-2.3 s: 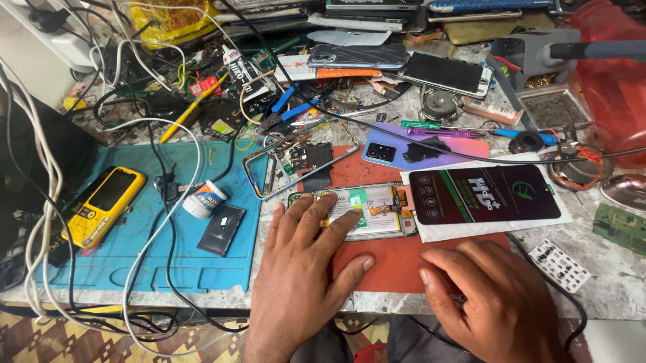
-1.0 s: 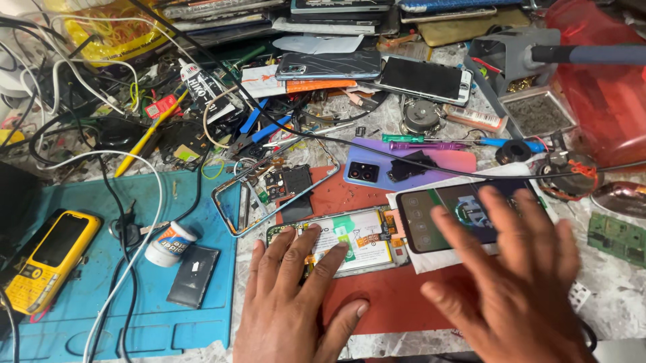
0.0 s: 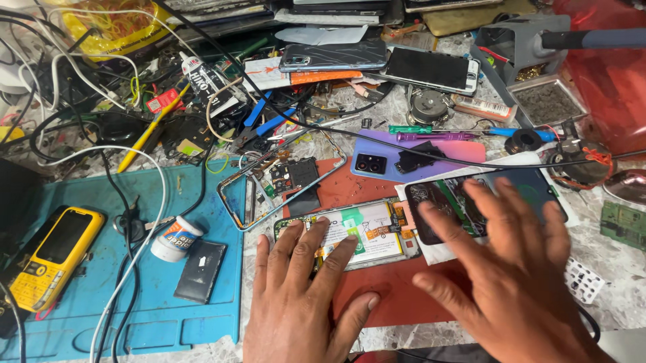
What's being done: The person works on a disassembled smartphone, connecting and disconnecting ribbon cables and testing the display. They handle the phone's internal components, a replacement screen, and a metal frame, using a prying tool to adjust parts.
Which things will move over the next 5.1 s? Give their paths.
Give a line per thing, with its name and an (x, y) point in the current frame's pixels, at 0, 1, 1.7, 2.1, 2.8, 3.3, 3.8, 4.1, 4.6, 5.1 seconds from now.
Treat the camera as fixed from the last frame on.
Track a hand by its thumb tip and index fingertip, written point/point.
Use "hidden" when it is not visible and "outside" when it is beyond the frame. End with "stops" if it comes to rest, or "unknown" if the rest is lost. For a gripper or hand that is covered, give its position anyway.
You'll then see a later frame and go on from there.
right hand: (424, 279)/(436, 205) (418, 286)/(433, 211) (425, 289)/(434, 234) (419, 285)/(441, 208) (415, 285)/(428, 212) (542, 256)/(579, 193) (536, 254)/(564, 205) (542, 259)/(569, 200) (546, 262)/(579, 197) (515, 255)/(524, 202)

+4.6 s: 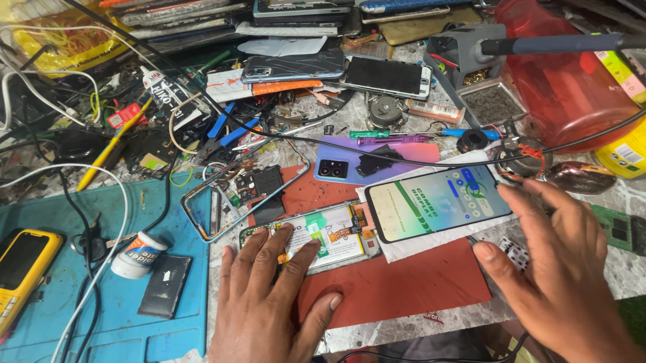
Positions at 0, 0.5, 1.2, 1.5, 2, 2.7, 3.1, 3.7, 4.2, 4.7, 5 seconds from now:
left hand: (336, 300)/(309, 246) (334, 300)/(308, 246) (335, 299)/(309, 245) (335, 299)/(309, 245) (334, 299)/(308, 245) (332, 299)/(304, 247) (329, 301)/(301, 249) (328, 303)/(300, 251) (329, 303)/(300, 252) (322, 308)/(296, 252) (315, 310)/(289, 256)
right hand: (480, 252)/(506, 190) (454, 247)/(460, 198) (460, 244)/(472, 213) (458, 244)/(468, 206) (456, 245)/(468, 203) (468, 230)/(489, 185) (388, 277)/(401, 212) (368, 290)/(376, 217) stops

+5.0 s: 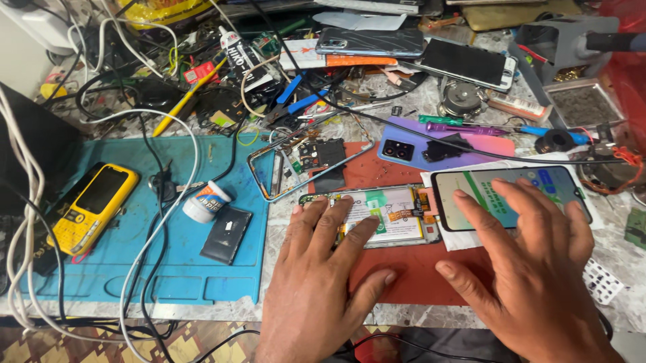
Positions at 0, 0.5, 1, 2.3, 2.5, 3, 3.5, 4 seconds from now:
right hand: (444, 270)/(467, 198) (442, 266)/(465, 200) (441, 266)/(459, 200) (539, 242)/(595, 199) (507, 255)/(539, 200) (448, 241)/(468, 176) (486, 233)/(517, 168) (522, 223)/(536, 167)

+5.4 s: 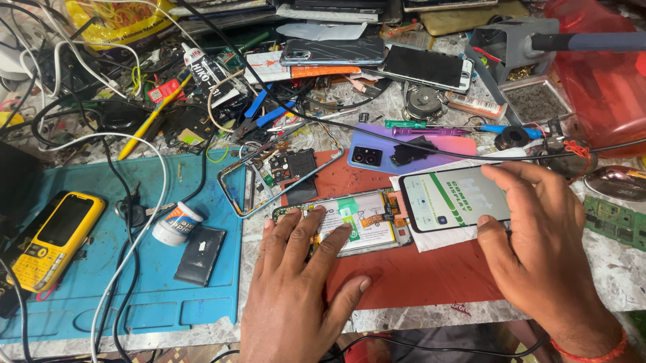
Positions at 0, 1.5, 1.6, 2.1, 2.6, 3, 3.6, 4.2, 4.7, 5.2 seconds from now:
right hand: (484, 222)/(488, 171) (492, 219)/(491, 175) (482, 222)/(483, 175) (448, 233)/(452, 183) (445, 241)/(444, 195) (446, 240)/(462, 184) (443, 249)/(453, 195) (457, 286)/(471, 218) (466, 272)/(489, 212) (433, 263)/(448, 196)

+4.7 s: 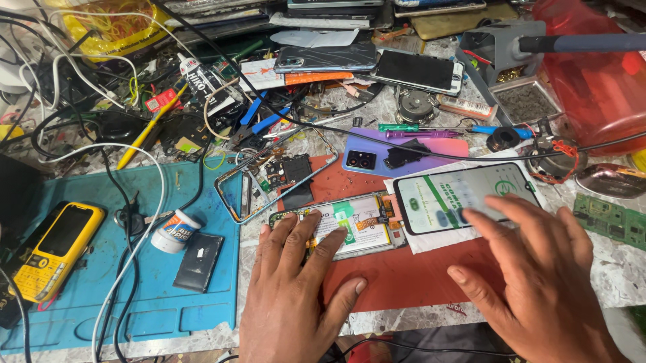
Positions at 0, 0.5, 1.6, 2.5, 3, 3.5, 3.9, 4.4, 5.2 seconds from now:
left hand: (360, 283)/(335, 233) (359, 284)/(334, 233) (359, 286)/(335, 235) (307, 286)/(261, 222) (295, 281)/(259, 220) (296, 278)/(250, 220) (295, 280)/(250, 220) (296, 281)/(250, 220) (297, 276)/(257, 219)
right hand: (457, 272)/(478, 213) (424, 264)/(436, 198) (397, 255)/(406, 188) (347, 250)/(335, 228) (300, 229)/(296, 221) (299, 231)/(302, 223) (305, 252)/(298, 243) (312, 257)/(298, 261) (383, 229)/(365, 192)

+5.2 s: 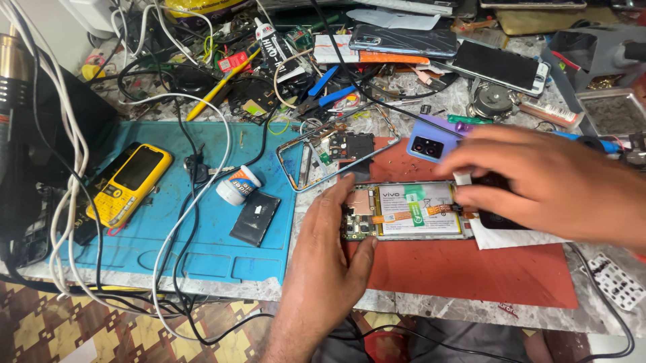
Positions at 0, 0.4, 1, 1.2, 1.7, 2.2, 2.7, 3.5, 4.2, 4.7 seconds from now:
replacement phone screen with orange ribbon cable: (505, 209) (541, 203) (565, 207) (565, 207) (518, 203) (574, 208) (539, 207) (548, 209) (439, 15) (425, 26)
left hand: (371, 241)/(344, 177) (382, 246)/(371, 193) (385, 248)/(373, 197) (385, 248)/(374, 199) (386, 246)/(378, 201) (389, 248)/(381, 205) (387, 248)/(378, 206) (387, 253)/(380, 211) (382, 245)/(358, 177) (385, 241)/(365, 180)
right hand: (462, 211)/(445, 173) (516, 250)/(495, 166) (424, 216)/(422, 201) (426, 215)/(426, 206) (474, 223)/(465, 167) (441, 231)/(436, 222) (540, 254)/(521, 161) (537, 253)/(511, 169) (430, 58)/outside (431, 99)/(435, 47)

